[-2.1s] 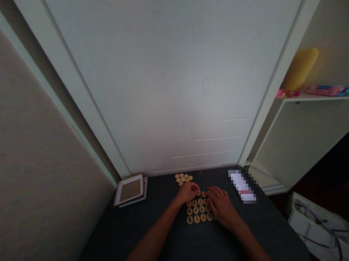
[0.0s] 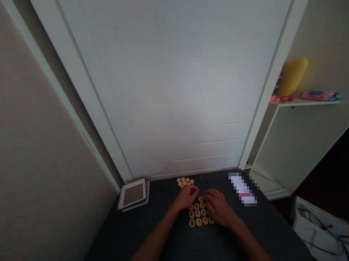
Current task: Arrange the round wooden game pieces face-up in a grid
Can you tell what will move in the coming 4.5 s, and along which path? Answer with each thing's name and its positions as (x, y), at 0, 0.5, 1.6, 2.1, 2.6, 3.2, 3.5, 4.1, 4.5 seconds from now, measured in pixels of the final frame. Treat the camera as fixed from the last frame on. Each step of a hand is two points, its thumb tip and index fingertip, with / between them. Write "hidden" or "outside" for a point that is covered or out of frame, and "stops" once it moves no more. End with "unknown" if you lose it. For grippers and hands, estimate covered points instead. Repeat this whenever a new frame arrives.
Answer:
round wooden game piece with red character: (182, 188) (182, 188) (194, 218) (202, 214) (201, 217) (191, 227) (190, 236) stops
left hand: (197, 192)/(199, 191) (183, 194)/(186, 188) (192, 215)/(191, 210) (196, 190)/(198, 182) (192, 185)/(194, 179) (188, 230)/(188, 224) (192, 236)/(192, 236) (192, 240)/(194, 236) (193, 241)/(194, 236)
right hand: (208, 203)/(202, 199) (206, 235)/(196, 233) (195, 221)/(190, 216) (203, 217)/(201, 212) (201, 220)/(199, 214) (192, 229)/(189, 223) (192, 239)/(190, 233) (194, 238)/(193, 239) (193, 238)/(193, 239)

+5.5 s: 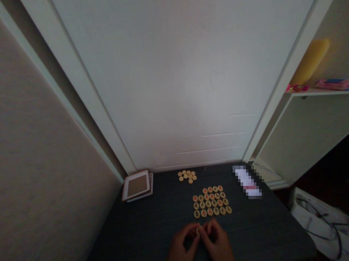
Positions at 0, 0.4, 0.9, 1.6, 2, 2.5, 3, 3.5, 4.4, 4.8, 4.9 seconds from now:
round wooden game piece with red character: (198, 231) (199, 230) (199, 231) (200, 233) (201, 231) (200, 232) (200, 230) (197, 230) (199, 185) (200, 189) (200, 190)
left hand: (200, 236)/(200, 228) (201, 236)/(201, 229) (201, 237)/(202, 229) (201, 238)/(202, 230) (202, 235)/(202, 229) (200, 233)/(201, 234) (201, 234)/(201, 229) (199, 232)/(199, 232) (202, 185)/(201, 185) (200, 189)/(201, 188) (200, 190)/(201, 189)
right hand: (200, 230)/(207, 237) (200, 231)/(206, 236) (201, 232)/(207, 235) (200, 232)/(206, 236) (202, 232)/(206, 236) (201, 235)/(202, 233) stops

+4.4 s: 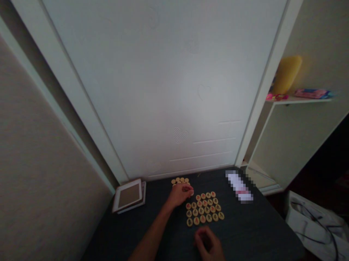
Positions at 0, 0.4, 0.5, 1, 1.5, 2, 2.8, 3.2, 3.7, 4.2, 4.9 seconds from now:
round wooden game piece with red character: (175, 187) (175, 187) (175, 187) (175, 187) (175, 187) (175, 187) (175, 189) (183, 219) (191, 237) (188, 239) (190, 239)
left hand: (194, 192)/(194, 192) (193, 196)/(194, 196) (193, 197)/(195, 196) (194, 198)/(195, 197) (196, 197)/(197, 196) (190, 189)/(191, 190) (176, 191)/(176, 189) (185, 221)/(185, 215) (191, 238)/(192, 238) (188, 237)/(189, 236) (190, 241)/(191, 238)
right hand: (196, 235)/(195, 240) (195, 236)/(195, 241) (195, 237)/(194, 241) (195, 237)/(194, 241) (195, 237)/(195, 242) (196, 237)/(195, 241) (195, 238)/(194, 242) (195, 239)/(193, 230) (192, 243)/(189, 240) (192, 247)/(187, 241) (191, 242)/(192, 244)

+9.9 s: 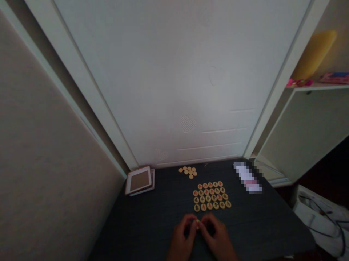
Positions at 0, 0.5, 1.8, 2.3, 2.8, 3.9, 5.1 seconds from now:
round wooden game piece with red character: (197, 224) (197, 223) (201, 218) (202, 220) (195, 206) (195, 186) (195, 187)
left hand: (198, 222)/(200, 222) (199, 222)/(199, 223) (203, 222)/(206, 215) (202, 225)/(206, 219) (195, 209)/(197, 202) (192, 187)/(196, 184) (189, 182)/(192, 179)
right hand: (199, 224)/(199, 227) (199, 224)/(199, 227) (203, 219)/(203, 221) stops

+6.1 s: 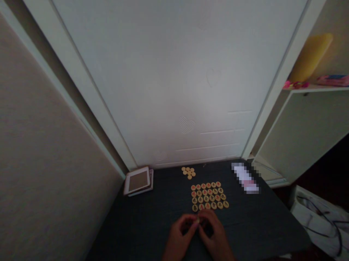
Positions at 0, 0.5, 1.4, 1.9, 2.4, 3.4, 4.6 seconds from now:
round wooden game piece with dark character: (198, 220) (195, 223) (195, 223) (195, 223) (195, 224) (196, 222) (234, 208)
right hand: (199, 225)/(197, 219) (198, 224)/(196, 224) (197, 226)/(195, 226) (197, 224)/(196, 223) (198, 222)/(198, 226) (197, 221)/(195, 221) (236, 209)/(234, 207)

